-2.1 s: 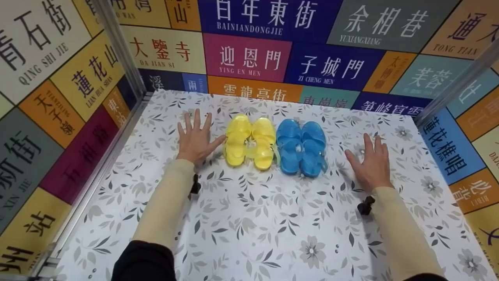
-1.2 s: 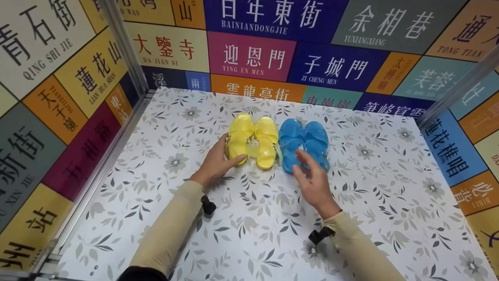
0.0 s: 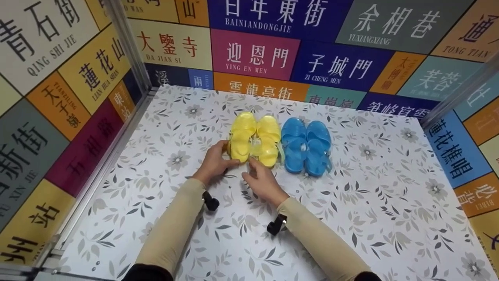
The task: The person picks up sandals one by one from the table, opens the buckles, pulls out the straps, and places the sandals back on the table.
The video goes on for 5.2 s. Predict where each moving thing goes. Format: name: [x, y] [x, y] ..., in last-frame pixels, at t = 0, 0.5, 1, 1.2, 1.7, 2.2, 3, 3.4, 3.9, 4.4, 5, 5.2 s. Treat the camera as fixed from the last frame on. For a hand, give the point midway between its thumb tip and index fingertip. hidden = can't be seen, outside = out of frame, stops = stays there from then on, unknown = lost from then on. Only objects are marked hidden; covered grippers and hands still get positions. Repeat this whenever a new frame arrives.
yellow plastic sandal: [242, 137] [242, 137] [242, 139] [242, 139] [241, 140] [241, 142] [238, 150] [239, 154] [239, 160] stops
left hand: [241, 148] [240, 148] [240, 150] [239, 152] [239, 153] [238, 156] [235, 164] [235, 170] [235, 177] [235, 179] [235, 161] [236, 161]
right hand: [251, 161] [250, 158] [251, 160] [251, 160] [250, 159] [247, 161] [247, 170] [247, 175] [247, 182] [250, 185] [251, 162] [244, 157]

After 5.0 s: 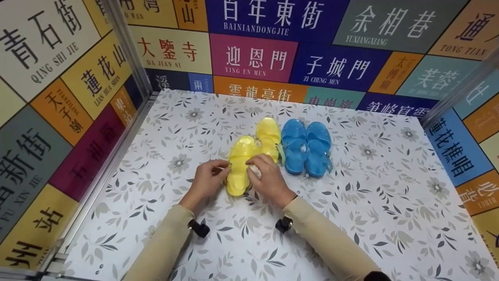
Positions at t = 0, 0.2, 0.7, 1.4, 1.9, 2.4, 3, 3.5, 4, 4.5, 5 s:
right hand: [252, 163] [244, 159] [234, 162] [235, 164] stops

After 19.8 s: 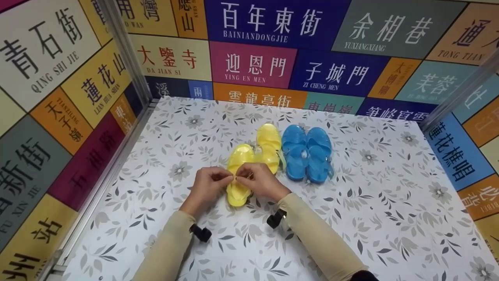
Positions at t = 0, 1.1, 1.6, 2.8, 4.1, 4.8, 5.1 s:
left hand: [239, 173] [236, 172] [237, 171] [235, 170] [235, 185] [236, 187] [237, 189]
right hand: [241, 174] [239, 174] [236, 174] [235, 169] [261, 185] [246, 195] [245, 197]

